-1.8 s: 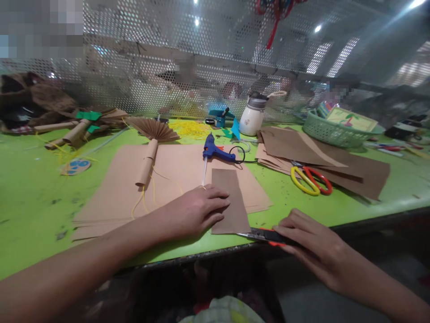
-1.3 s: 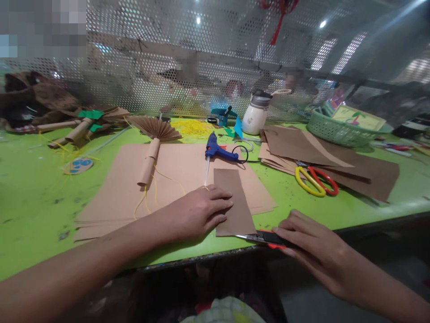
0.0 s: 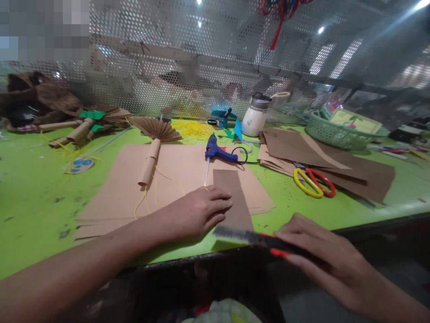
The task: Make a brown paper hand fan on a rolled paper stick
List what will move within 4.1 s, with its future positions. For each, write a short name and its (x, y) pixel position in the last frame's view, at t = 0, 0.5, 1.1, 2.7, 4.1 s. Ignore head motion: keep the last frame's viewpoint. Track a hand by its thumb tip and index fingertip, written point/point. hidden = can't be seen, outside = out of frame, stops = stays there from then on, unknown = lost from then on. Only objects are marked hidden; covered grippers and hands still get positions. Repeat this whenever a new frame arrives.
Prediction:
red and black utility knife: (261, 240) (288, 190) stops
brown paper piece: (233, 203) (231, 203) (229, 198) (211, 187) (212, 189)
left hand: (226, 216)/(236, 209) (223, 213)/(233, 204) (219, 199)/(231, 194) (203, 171)/(217, 182) (218, 179)/(224, 172)
right hand: (294, 255)/(276, 239) (275, 206)/(262, 197) (251, 210)/(237, 209) (224, 189)/(220, 196) (221, 177)/(231, 190)

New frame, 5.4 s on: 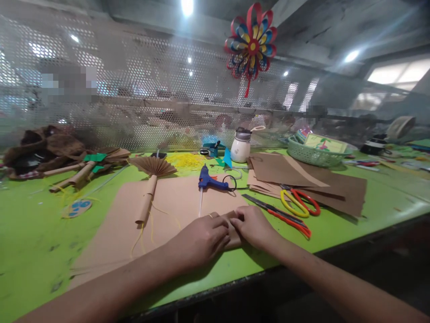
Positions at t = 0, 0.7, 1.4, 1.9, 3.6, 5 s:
red and black utility knife: (277, 214) (277, 214) (277, 214) (277, 214) (276, 235) (267, 244)
left hand: (231, 238)/(227, 247) (231, 237)/(231, 247) (226, 244)/(231, 239) (226, 246)/(232, 238) (226, 243)/(239, 232) (231, 236)/(242, 234)
right hand: (234, 221)/(238, 229) (232, 266)/(224, 245) (239, 273)/(232, 248) (255, 263)/(247, 247) (294, 242)/(285, 240) (284, 250)/(272, 251)

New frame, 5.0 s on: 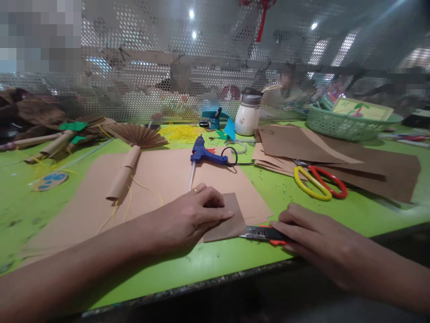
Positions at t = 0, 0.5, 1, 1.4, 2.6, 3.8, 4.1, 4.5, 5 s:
red and black utility knife: (267, 234) (263, 238) (258, 241) (254, 245) (244, 251) (265, 164) stops
brown paper piece: (225, 220) (224, 221) (224, 221) (224, 222) (225, 222) (221, 221) (219, 223) (217, 219) (200, 185)
left hand: (220, 221)/(236, 218) (217, 220)/(237, 218) (220, 220)/(237, 217) (219, 220)/(237, 218) (220, 221)/(236, 218) (210, 220)/(209, 225) (211, 212)/(208, 212) (206, 208)/(216, 184) (192, 178)/(192, 178)

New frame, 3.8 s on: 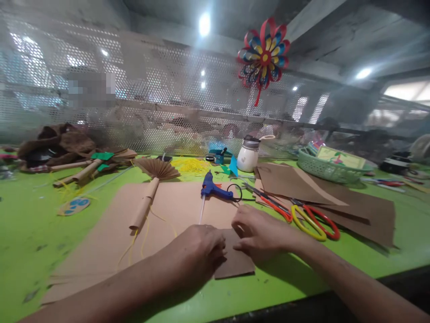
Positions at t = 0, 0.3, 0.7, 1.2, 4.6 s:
brown paper piece: (233, 255) (231, 257) (231, 252) (216, 217) (209, 221)
left hand: (223, 253)/(222, 258) (224, 245)/(221, 245) (221, 240)/(229, 217) (211, 210)/(208, 211) unknown
right hand: (236, 249)/(244, 241) (237, 251)/(239, 237) (238, 237)/(243, 235) (227, 218)/(235, 223) (222, 213)/(221, 211)

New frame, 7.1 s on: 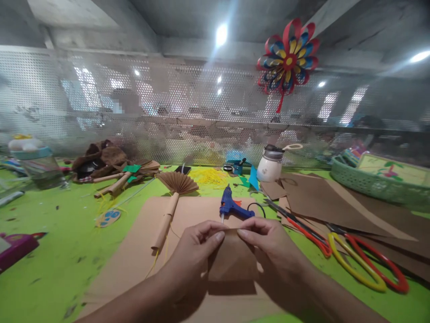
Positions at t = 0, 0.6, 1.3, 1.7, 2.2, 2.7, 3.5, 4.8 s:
brown paper piece: (232, 256) (233, 259) (233, 270) (232, 268) (230, 265) (233, 269) stops
left hand: (231, 237)/(229, 236) (229, 241)/(232, 234) (234, 240)/(235, 254) (236, 242)/(235, 254) (233, 242)/(234, 257) (235, 244)/(234, 259) (235, 245)/(235, 259) (233, 244)/(229, 257)
right hand: (238, 236)/(240, 239) (240, 240)/(237, 233) (236, 247)/(233, 243) (235, 244)/(233, 238) (234, 250)/(233, 244) (235, 239)/(239, 247) (231, 243)/(237, 250) (237, 233)/(242, 243)

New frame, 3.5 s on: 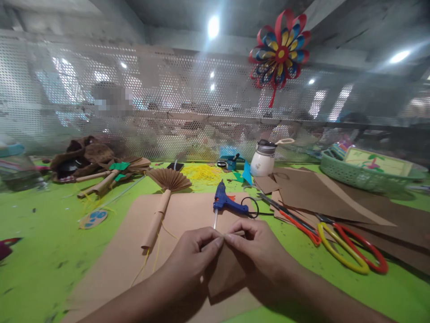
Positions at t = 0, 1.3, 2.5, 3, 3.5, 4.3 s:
brown paper piece: (227, 266) (228, 264) (235, 244) (231, 255) (228, 268) (230, 256)
left hand: (227, 240)/(229, 254) (225, 239)/(223, 252) (220, 231)/(221, 233) (221, 230)/(217, 240) (225, 240)/(230, 241) (222, 244)/(223, 243)
right hand: (223, 238)/(230, 244) (229, 228)/(235, 238) (238, 215)/(244, 227) (244, 218)/(233, 215) (238, 242)/(236, 259) (235, 240)/(231, 243)

